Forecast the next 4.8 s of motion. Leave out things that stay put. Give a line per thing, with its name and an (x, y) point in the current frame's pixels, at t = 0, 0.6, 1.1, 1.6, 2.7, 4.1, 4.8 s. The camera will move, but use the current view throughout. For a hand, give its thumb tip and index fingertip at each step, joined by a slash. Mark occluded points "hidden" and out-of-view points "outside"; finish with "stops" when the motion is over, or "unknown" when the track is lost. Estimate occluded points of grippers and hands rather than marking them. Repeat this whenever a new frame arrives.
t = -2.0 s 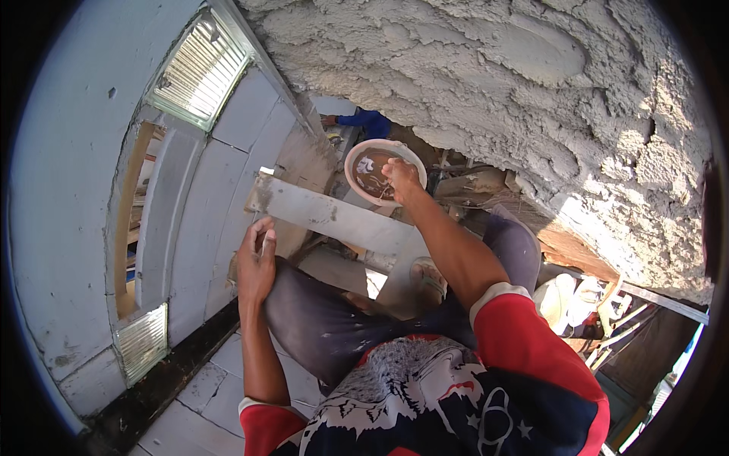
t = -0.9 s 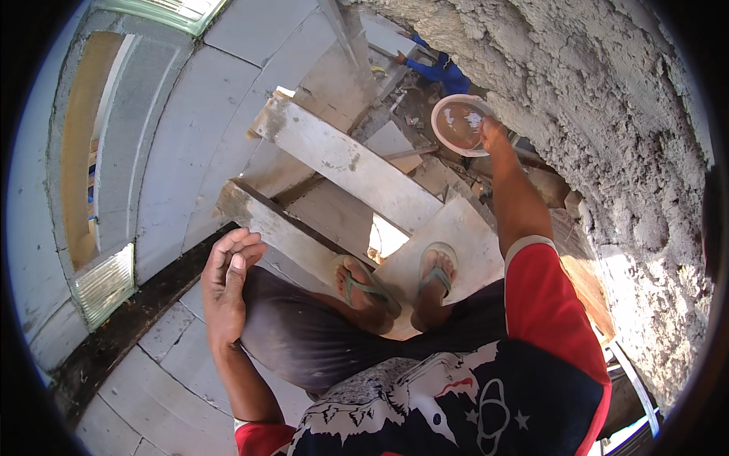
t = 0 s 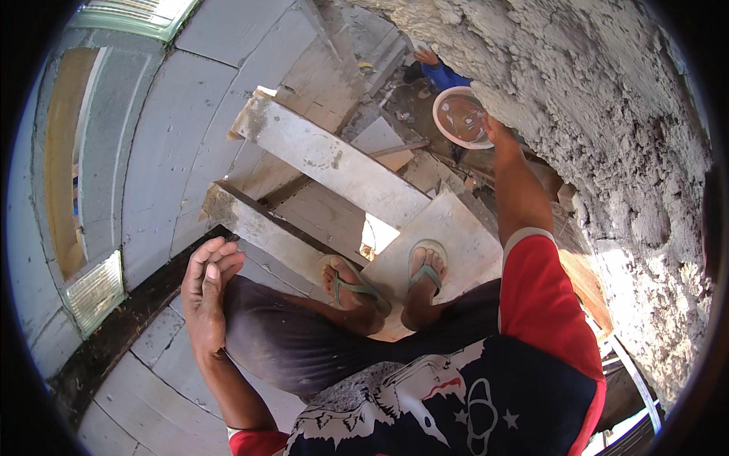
pinkish bucket of muddy water: (464, 117) (466, 124) (464, 124) (337, 41) stops
long white concrete block: hidden (410, 56) (410, 56) (405, 55) (373, 97) (325, 185) (352, 189)
right hand: (492, 104)/(490, 107) (495, 107)/(494, 114) (485, 86)/(507, 87) (404, 64)/(437, 45) (394, 115)/(393, 52) (213, 73)/outside (286, 79)/(306, 61)

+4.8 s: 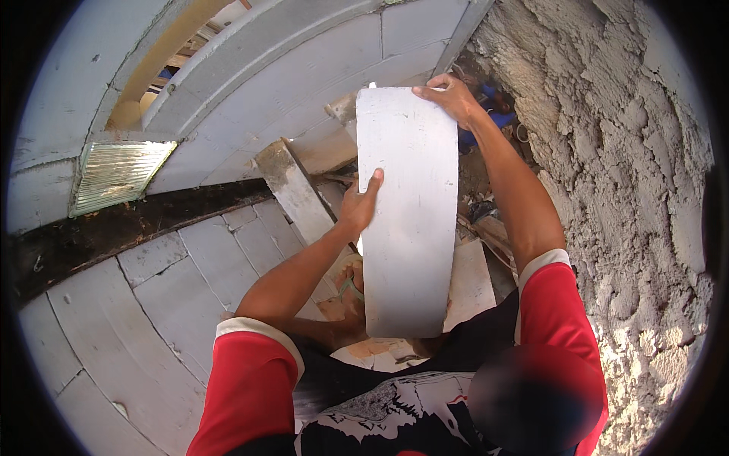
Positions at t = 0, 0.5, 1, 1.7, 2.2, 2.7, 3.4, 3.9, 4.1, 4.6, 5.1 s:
tape measure with yellow blade: hidden hidden hidden (479, 161) (477, 175) (435, 164) (330, 140) (336, 133) stops
left hand: (380, 170)/(370, 177) (363, 175)/(357, 191) (372, 169)/(360, 191) (367, 174)/(369, 190) (366, 177)/(335, 181) (439, 190)/(445, 124) (331, 141)/(334, 139) (338, 135)/(343, 132) stops
right hand: (412, 90)/(426, 85) (420, 151)/(430, 152) (431, 160)/(437, 171) (477, 169)/(497, 169) (472, 181)/(485, 169) (432, 156)/(439, 146) (390, 128)/(395, 118) (388, 124)/(387, 116) (388, 123)/(389, 117) stops

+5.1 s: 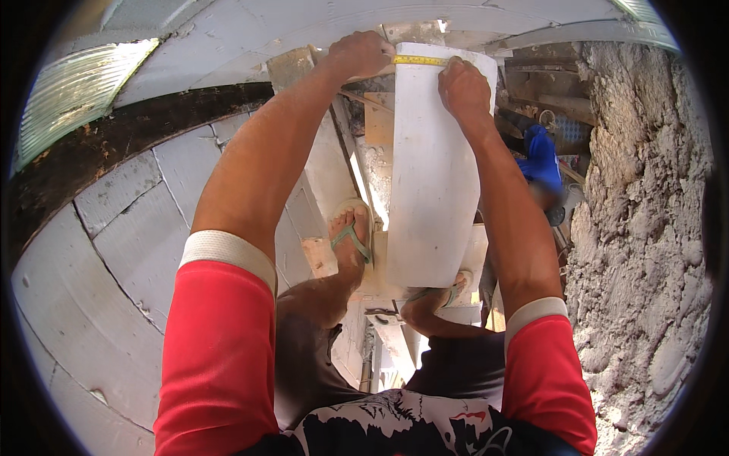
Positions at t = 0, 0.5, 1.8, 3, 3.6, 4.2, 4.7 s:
tape measure with yellow blade: (384, 56) (385, 55) (385, 101) (381, 185) (376, 217) (374, 232) (374, 239)
left hand: (387, 60)/(390, 56) (382, 64)/(376, 56) (383, 104)/(373, 100) (380, 185)/(386, 183) (381, 218)/(382, 216) (377, 239)/(381, 230) (376, 247)/(379, 239)
right hand: (449, 69)/(451, 70) (446, 69)/(451, 71) (441, 114)/(449, 112) (431, 195)/(438, 193) (426, 228)/(431, 226) (419, 244)/(426, 242) (416, 254)/(424, 253)

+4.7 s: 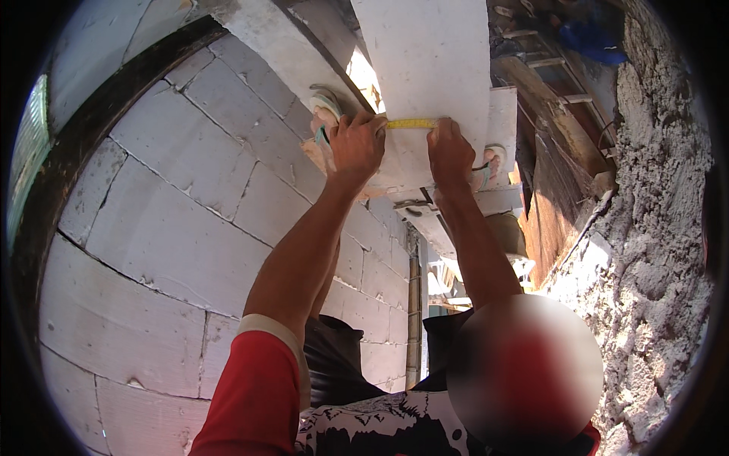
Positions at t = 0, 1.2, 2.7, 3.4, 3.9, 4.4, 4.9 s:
tape measure with yellow blade: (377, 123) (387, 155) (522, 250) hidden hidden hidden hidden
left hand: (380, 131)/(383, 122) (390, 161)/(390, 153) (556, 318)/(559, 209) unknown
right hand: (432, 132)/(441, 129) (436, 160)/(442, 160) (506, 239)/(486, 192) unknown

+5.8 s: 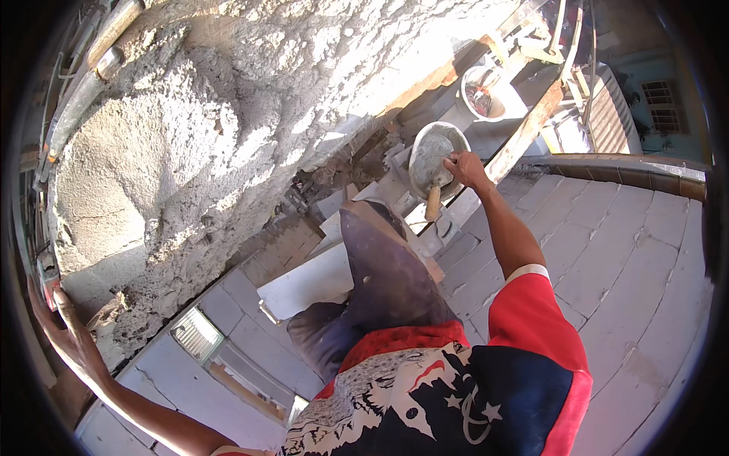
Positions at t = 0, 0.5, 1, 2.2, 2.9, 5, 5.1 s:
mortar bucket with trowel: (435, 161) (463, 162) (495, 184) (504, 191) (504, 191) hidden hidden
short white block offcut: (399, 169) (399, 169) (399, 169) (429, 163) (452, 132) hidden hidden
coarse-toothed hand saw: hidden hidden hidden (395, 159) (395, 159) (293, 255) (292, 260)
right hand: (445, 163)/(454, 164) (493, 153)/(508, 167) (513, 184)/(521, 191) (438, 170)/(448, 184) (456, 168)/(462, 169) (311, 255)/(290, 251) (309, 263)/(288, 258)

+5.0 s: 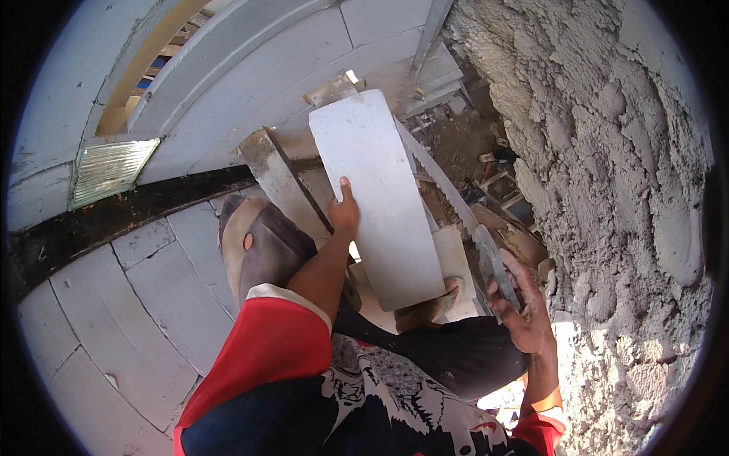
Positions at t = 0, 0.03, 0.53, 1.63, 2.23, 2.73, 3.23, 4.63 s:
long white concrete block: (382, 199) (381, 201) (373, 211) (370, 231) (371, 213) (362, 211) (393, 193) (403, 185)
coarse-toothed hand saw: (461, 211) (456, 209) (420, 193) (386, 215) (411, 181) (401, 190) (433, 180) (412, 183)
left hand: (346, 177)/(344, 196) (345, 179)/(344, 197) (344, 190)/(337, 206) (372, 145)/(378, 126) (316, 124)/(299, 126) (328, 123)/(317, 127) (376, 100)/(357, 97) (390, 93)/(377, 92)
right hand: (496, 305)/(502, 254) (490, 306)/(498, 253) (431, 283)/(448, 244) (431, 262)/(421, 239) (425, 254)/(433, 215) (407, 265)/(423, 229) (426, 254)/(448, 222) (405, 243)/(423, 217)

